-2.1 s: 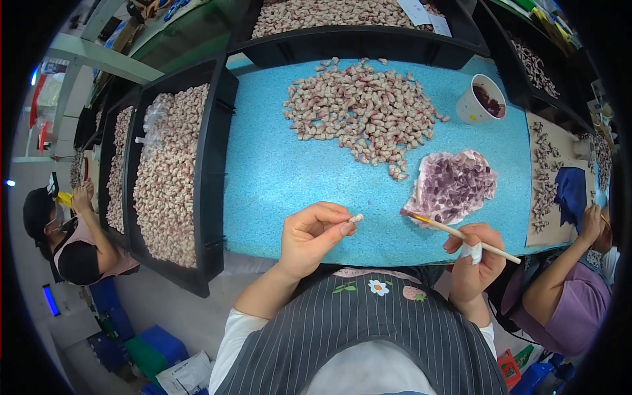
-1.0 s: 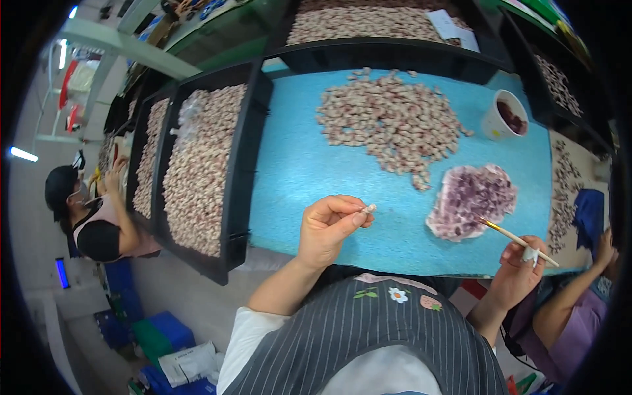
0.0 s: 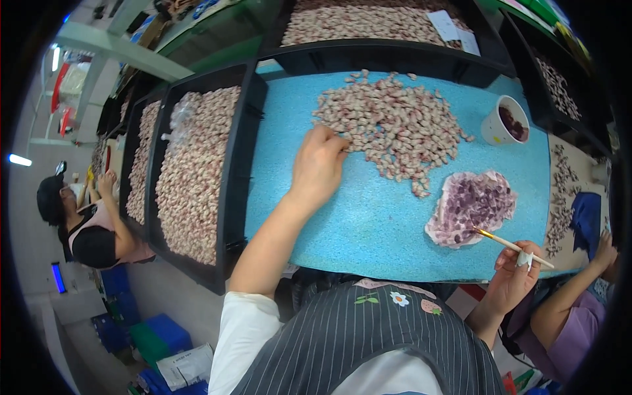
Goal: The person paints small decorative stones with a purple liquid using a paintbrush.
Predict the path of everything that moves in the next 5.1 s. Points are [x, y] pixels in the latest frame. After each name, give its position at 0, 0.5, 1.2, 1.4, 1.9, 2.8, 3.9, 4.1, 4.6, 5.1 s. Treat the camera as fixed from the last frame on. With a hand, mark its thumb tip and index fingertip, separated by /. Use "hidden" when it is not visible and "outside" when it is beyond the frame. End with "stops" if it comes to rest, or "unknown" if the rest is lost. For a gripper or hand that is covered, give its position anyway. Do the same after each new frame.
wooden paintbrush: [515, 247] [466, 226] [477, 258] [470, 258] [469, 257] [476, 255] [479, 243] [469, 244] [468, 245] [467, 257]
small cream and purple stone: hidden [360, 227] [399, 234] [396, 231] [396, 236] [393, 233] [389, 208] [395, 224] stops
left hand: [344, 154]/[346, 144] [354, 234]/[354, 226] [386, 241]/[392, 235] [384, 238]/[388, 232] [385, 241]/[387, 236] [382, 237]/[386, 231] [379, 209]/[383, 203] [381, 226]/[386, 219] [381, 234]/[388, 225] [384, 235]/[387, 227]
right hand: [529, 256]/[523, 246] [462, 225]/[466, 216] [494, 264]/[488, 254] [484, 265]/[480, 253] [468, 264]/[473, 252] [480, 261]/[482, 250] [493, 248]/[489, 238] [482, 248]/[479, 239] [476, 252]/[475, 242] [467, 262]/[472, 251]

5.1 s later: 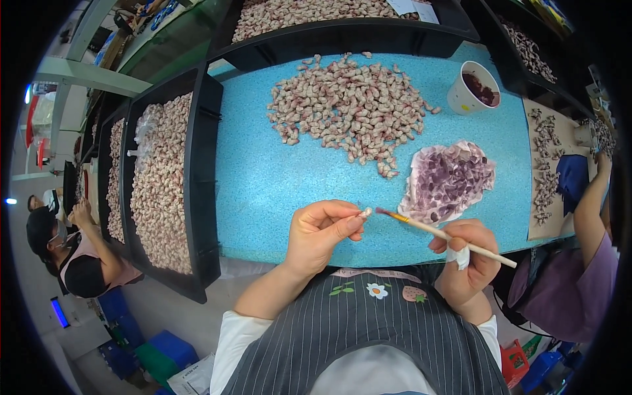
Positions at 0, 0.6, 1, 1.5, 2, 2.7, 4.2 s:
wooden paintbrush: [446, 237] [479, 227] [517, 227] [507, 229] [467, 224] [466, 221] [466, 194]
small cream and purple stone: [365, 213] [374, 209] [391, 201] [415, 189] [382, 204] [365, 196] hidden
left hand: [354, 222]/[357, 214] [362, 216]/[367, 208] [404, 195]/[416, 182] [403, 197]/[409, 187] [368, 210]/[374, 200] [352, 203]/[356, 197] [328, 151]/[326, 144]
right hand: [447, 242]/[451, 230] [495, 235]/[492, 224] [530, 234]/[525, 225] [524, 236]/[516, 226] [481, 229]/[475, 218] [479, 226]/[475, 217] [453, 188]/[456, 183]

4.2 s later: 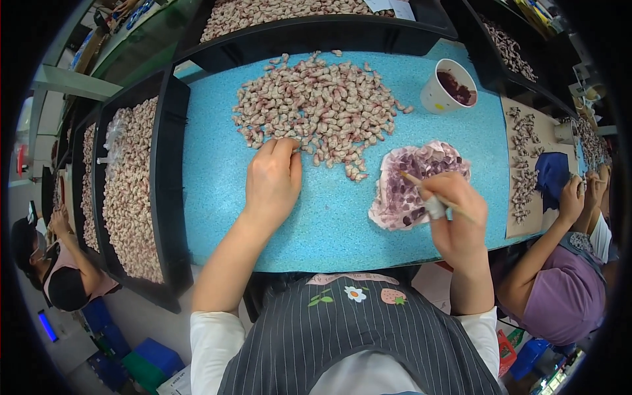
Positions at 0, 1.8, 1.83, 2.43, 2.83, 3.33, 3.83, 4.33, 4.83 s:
wooden paintbrush: [440, 198] [420, 229] [420, 230] [413, 240] [428, 224] [428, 225] [428, 227] [424, 233] [413, 235]
small cream and purple stone: hidden [334, 227] [333, 225] [330, 226] [303, 211] hidden hidden hidden hidden
small cream and purple stone: hidden hidden hidden hidden hidden hidden [318, 188] [341, 216] [337, 208]
left hand: [296, 153]/[294, 146] [319, 234]/[321, 230] [318, 234]/[321, 230] [319, 235]/[321, 230] [293, 223]/[292, 217] [287, 152]/[277, 142] [309, 191]/[317, 202] [331, 215]/[336, 232] [327, 207]/[335, 225]
right hand: [427, 192]/[430, 187] [421, 235]/[425, 223] [423, 233]/[426, 221] [410, 246]/[416, 235] [432, 228]/[435, 218] unknown

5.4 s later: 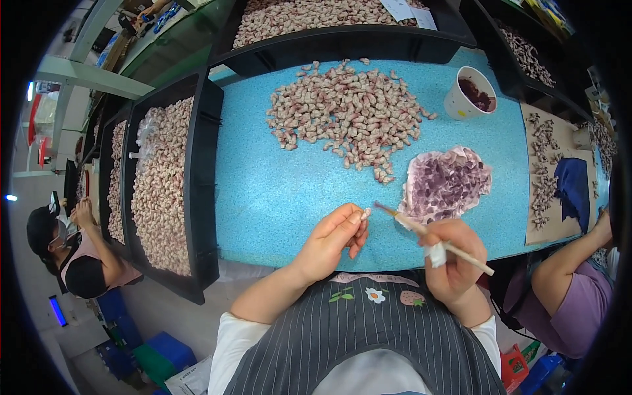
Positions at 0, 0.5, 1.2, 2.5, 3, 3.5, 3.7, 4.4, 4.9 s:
wooden paintbrush: [434, 238] [463, 215] [444, 237] [457, 218] [457, 220] [439, 229] [436, 235] [453, 224] [459, 220]
small cream and purple stone: hidden hidden hidden hidden hidden [367, 207] [363, 204] [338, 198] hidden
left hand: [356, 213]/[366, 228] [255, 165]/[260, 147] [351, 203]/[354, 209] [204, 182]/[203, 165] [333, 159]/[332, 155] [358, 208]/[358, 210] [354, 208]/[354, 213] [324, 204]/[330, 202] [339, 164]/[348, 155]
right hand: [424, 240]/[434, 230] [463, 220]/[468, 211] [442, 242]/[449, 232] [459, 221]/[462, 213] [460, 224]/[464, 216] [432, 234]/[441, 223] [432, 242]/[440, 231] [454, 227]/[459, 219] [463, 223]/[467, 215]

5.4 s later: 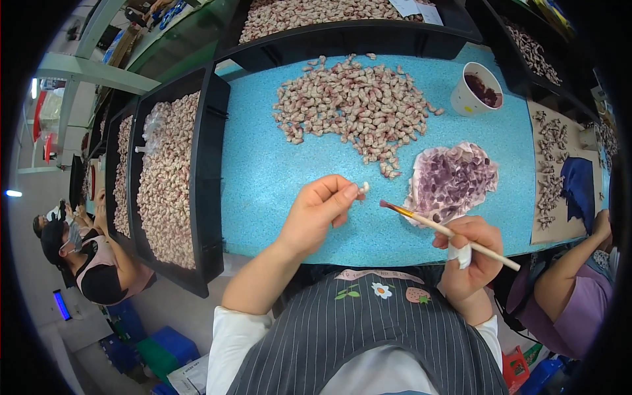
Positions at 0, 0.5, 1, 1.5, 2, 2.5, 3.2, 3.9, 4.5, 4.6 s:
wooden paintbrush: [450, 234] [441, 240] [438, 234] [426, 245] [437, 225] [451, 220] [444, 232] [443, 234] [456, 228] [454, 228]
small cream and purple stone: [363, 188] [369, 199] [371, 201] [366, 202] [362, 203] hidden hidden hidden hidden hidden
small cream and purple stone: hidden hidden hidden hidden hidden hidden [349, 187] [365, 200] hidden hidden
left hand: [352, 189]/[357, 198] [357, 197]/[368, 206] [360, 201]/[371, 208] [354, 200]/[364, 209] [350, 202]/[358, 212] [289, 156]/[287, 141] [336, 181]/[342, 186] [351, 198]/[358, 200] [245, 147]/[248, 135] [269, 144]/[269, 133]
right hand: [453, 238]/[460, 226] [437, 240]/[451, 231] [429, 235]/[440, 227] [416, 246]/[428, 235] [429, 225]/[440, 218] [450, 224]/[455, 214] [447, 239]/[454, 226] [440, 240]/[451, 229] [459, 233]/[462, 222] [458, 233]/[463, 223]

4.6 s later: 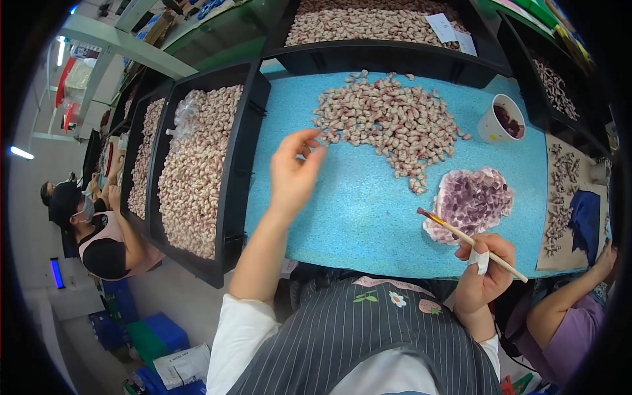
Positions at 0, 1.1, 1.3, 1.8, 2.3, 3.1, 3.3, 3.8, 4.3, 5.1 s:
wooden paintbrush: [472, 243] [457, 250] [463, 246] [454, 257] [464, 239] [470, 246] [459, 244] [457, 244] [458, 246] [457, 252]
small cream and purple stone: hidden [392, 215] [389, 214] [386, 214] [365, 209] hidden hidden hidden hidden hidden
small cream and purple stone: hidden hidden hidden hidden hidden [340, 159] [374, 207] [387, 219] [384, 217] [380, 219]
left hand: [309, 146]/[310, 135] [381, 222]/[385, 213] [379, 222]/[384, 212] [375, 220]/[379, 214] [344, 212]/[350, 201] [338, 163]/[335, 159] [363, 209]/[368, 202] [376, 228]/[379, 220] [373, 227]/[377, 218] [368, 226]/[370, 219]
right hand: [475, 247]/[480, 239] [452, 255]/[462, 244] [453, 250]/[466, 241] [445, 257]/[459, 248] [461, 245]/[467, 236] [469, 252]/[475, 241] [458, 253]/[466, 240] [450, 251]/[461, 240] [449, 251]/[461, 243] [452, 255]/[462, 246]

